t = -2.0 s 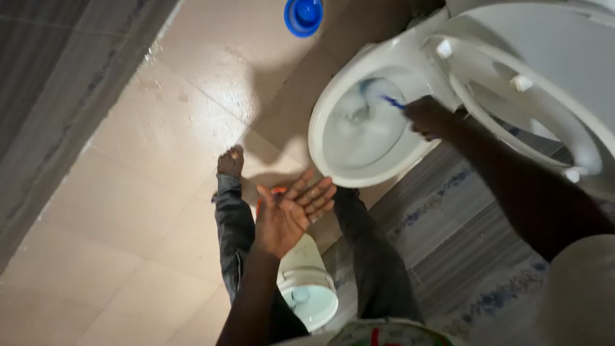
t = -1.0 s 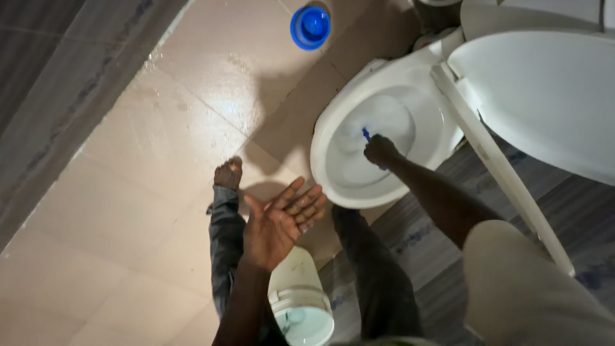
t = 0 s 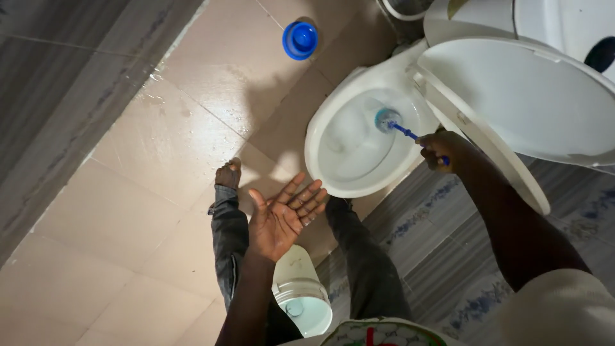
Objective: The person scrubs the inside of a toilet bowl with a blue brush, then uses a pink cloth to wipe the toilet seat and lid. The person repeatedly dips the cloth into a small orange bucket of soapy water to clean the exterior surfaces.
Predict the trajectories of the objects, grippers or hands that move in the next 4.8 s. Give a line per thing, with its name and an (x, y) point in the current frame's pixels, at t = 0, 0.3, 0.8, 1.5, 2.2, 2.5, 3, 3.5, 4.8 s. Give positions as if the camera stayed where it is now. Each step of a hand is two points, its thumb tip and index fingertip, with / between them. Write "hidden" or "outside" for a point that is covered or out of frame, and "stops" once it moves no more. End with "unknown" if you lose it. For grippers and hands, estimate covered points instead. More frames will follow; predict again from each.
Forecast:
blue toilet brush: (406, 132) (409, 128) (410, 113) (419, 111) (412, 105) (393, 169) (397, 108) (354, 141) (399, 152)
white toilet seat: (480, 142) (491, 137) (492, 130) (485, 102) (478, 104) (457, 127) (459, 129) (450, 125) (436, 127)
left hand: (251, 191)/(305, 175) (255, 187)/(309, 174) (258, 184)/(314, 172) (245, 188)/(299, 170) (258, 179)/(313, 163) (261, 175)/(317, 163) (264, 173)/(319, 161) (256, 172)/(313, 158) (216, 217)/(286, 177)
right hand: (418, 132)/(424, 132) (433, 139)/(432, 144) (418, 125)/(418, 129) (450, 141)/(453, 139) (426, 119)/(429, 129) (405, 187)/(412, 187) (399, 124)/(406, 128) (365, 154)/(364, 158) (407, 168)/(410, 170)

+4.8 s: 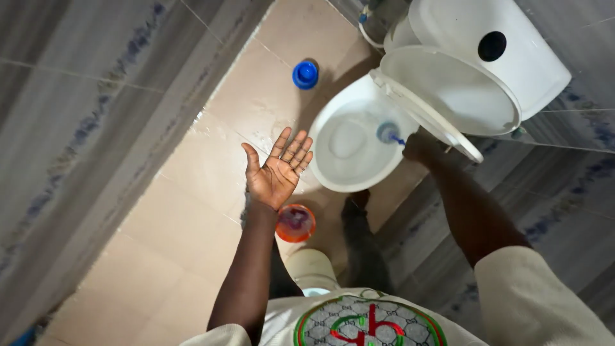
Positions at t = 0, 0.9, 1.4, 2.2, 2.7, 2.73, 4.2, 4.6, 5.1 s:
blue toilet brush: (398, 140) (424, 159) (439, 170) (373, 171) (384, 151) (381, 144) (380, 146) (391, 146) (403, 150)
white toilet seat: (428, 115) (382, 118) (464, 157) (597, 105) (601, 91) (598, 89) (601, 97) (603, 82) (605, 83)
white toilet lid: (454, 88) (454, 88) (454, 88) (596, 74) (611, 71) stops
left hand: (241, 145)/(290, 129) (269, 137)/(319, 139) (440, 117)/(446, 150) (603, 62)/(593, 97) (590, 55)/(572, 98) (585, 53)/(566, 98) (606, 52)/(555, 102) (598, 46)/(562, 95) (604, 41)/(563, 96)
right hand: (406, 153)/(410, 156) (356, 157)/(355, 158) (434, 183)/(433, 184) (349, 190)/(349, 188) (363, 163)/(363, 169) (362, 159)/(362, 164) (364, 156)/(363, 156) (374, 147)/(372, 148) (390, 160)/(388, 160)

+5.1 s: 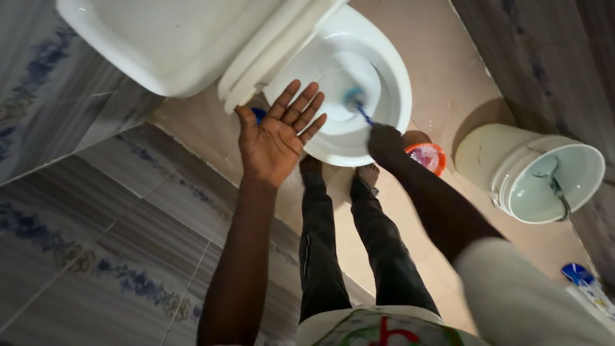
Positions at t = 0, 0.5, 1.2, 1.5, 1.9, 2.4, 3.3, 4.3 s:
blue toilet brush: (365, 115) (326, 99) (367, 143) (378, 79) (399, 84) (425, 135) (364, 92) (325, 113)
white toilet seat: (281, 46) (292, 38) (290, 58) (273, 61) (271, 72) (298, 70) (297, 43) (308, 41)
left hand: (235, 107)/(299, 84) (228, 116)/(293, 88) (235, 120)/(290, 98) (232, 125)/(289, 99) (232, 128)/(288, 101) (243, 123)/(296, 100) (246, 107)/(296, 87) (251, 102)/(301, 85)
right hand: (374, 136)/(375, 134) (349, 118)/(351, 117) (386, 138)/(391, 138) (409, 91)/(414, 87) (438, 84)/(435, 76) (469, 157)/(451, 136) (363, 129)/(362, 117) (335, 150)/(337, 122)

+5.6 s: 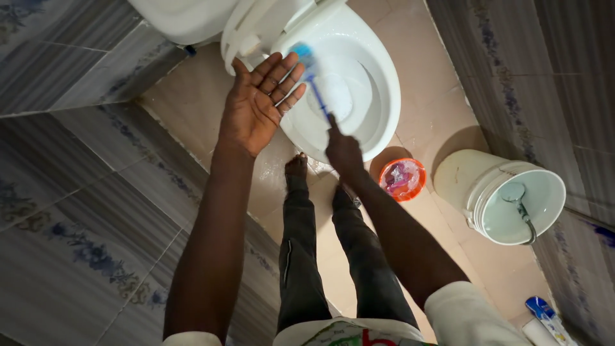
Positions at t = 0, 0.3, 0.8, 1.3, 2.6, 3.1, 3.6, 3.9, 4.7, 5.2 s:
blue toilet brush: (318, 94) (319, 129) (233, 125) hidden (246, 124) stops
white toilet seat: (274, 21) (255, 27) (253, 25) (272, 20) hidden hidden hidden hidden hidden hidden
white toilet lid: (245, 17) (245, 17) (245, 16) (274, 8) (327, 92) stops
left hand: (236, 63)/(281, 57) (219, 72)/(260, 64) (216, 65)/(271, 70) (210, 73)/(252, 69) (344, 158)/(343, 160) (383, 167)/(383, 175) (384, 171)/(386, 176) (382, 171)/(384, 173) (384, 174)/(384, 178) (393, 168)/(393, 174)
right hand: (334, 142)/(336, 116) (331, 171)/(331, 153) (248, 143)/(248, 136) (287, 144)/(277, 148) (418, 197)/(411, 199) (382, 174)/(390, 162) (393, 185)/(393, 188) (392, 178)/(395, 180) (397, 184)/(400, 184) (409, 174)/(403, 177)

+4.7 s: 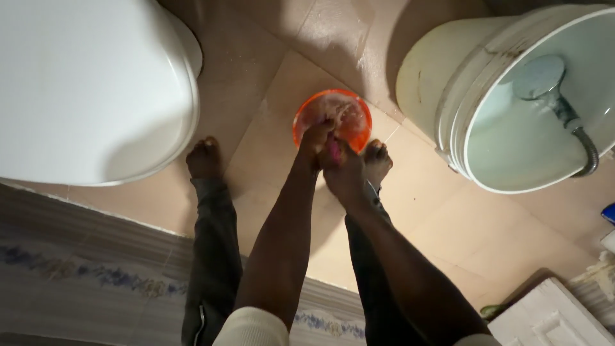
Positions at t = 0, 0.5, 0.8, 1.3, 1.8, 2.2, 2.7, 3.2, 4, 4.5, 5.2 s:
pink cloth: (333, 148) (339, 141) (356, 161) (324, 149) (276, 129) outside outside outside outside outside outside
left hand: (331, 122)/(334, 127) (326, 114)/(337, 121) (357, 127)/(332, 104) (372, 154)/(364, 129) (69, 121)/outside (3, 128)/outside outside (2, 149)/outside outside outside (97, 193)/(132, 166)
right hand: (321, 154)/(329, 149) (346, 120)/(342, 127) (365, 139)/(347, 127) (379, 124)/(362, 120) (287, 105)/(285, 105) outside (34, 67)/(28, 6) outside outside outside outside

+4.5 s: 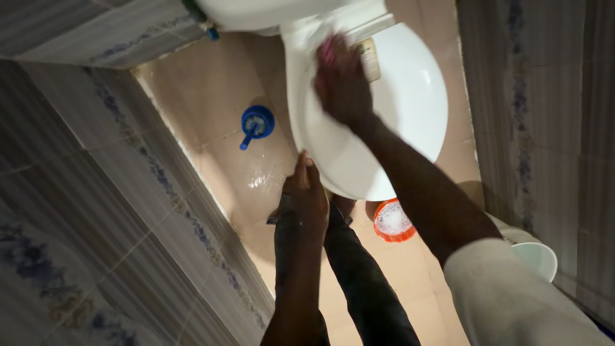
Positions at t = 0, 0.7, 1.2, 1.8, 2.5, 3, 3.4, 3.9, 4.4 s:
white toilet lid: (377, 111) (377, 111) (377, 111) (364, 110) (366, 104) (361, 111) (372, 111) (375, 111) (372, 99)
pink cloth: (332, 50) (317, 159) (396, 127) (437, 73) (437, 67) (429, 73) (437, 70) (399, 25) (407, 47)
left hand: (304, 162)/(293, 153) (318, 174)/(331, 170) (307, 113)/(303, 111) (326, 80)/(301, 85) (321, 82)/(296, 67) (318, 79)/(299, 64) (323, 79)/(300, 63) (326, 88)/(297, 69) (323, 99)/(292, 75)
right hand: (318, 85)/(325, 52) (310, 173)/(298, 151) (379, 145)/(385, 123) (419, 67)/(432, 63) (409, 70)/(423, 62) (410, 69)/(426, 63) (415, 66)/(424, 64) (393, 17)/(399, 13) (334, 40)/(342, 38)

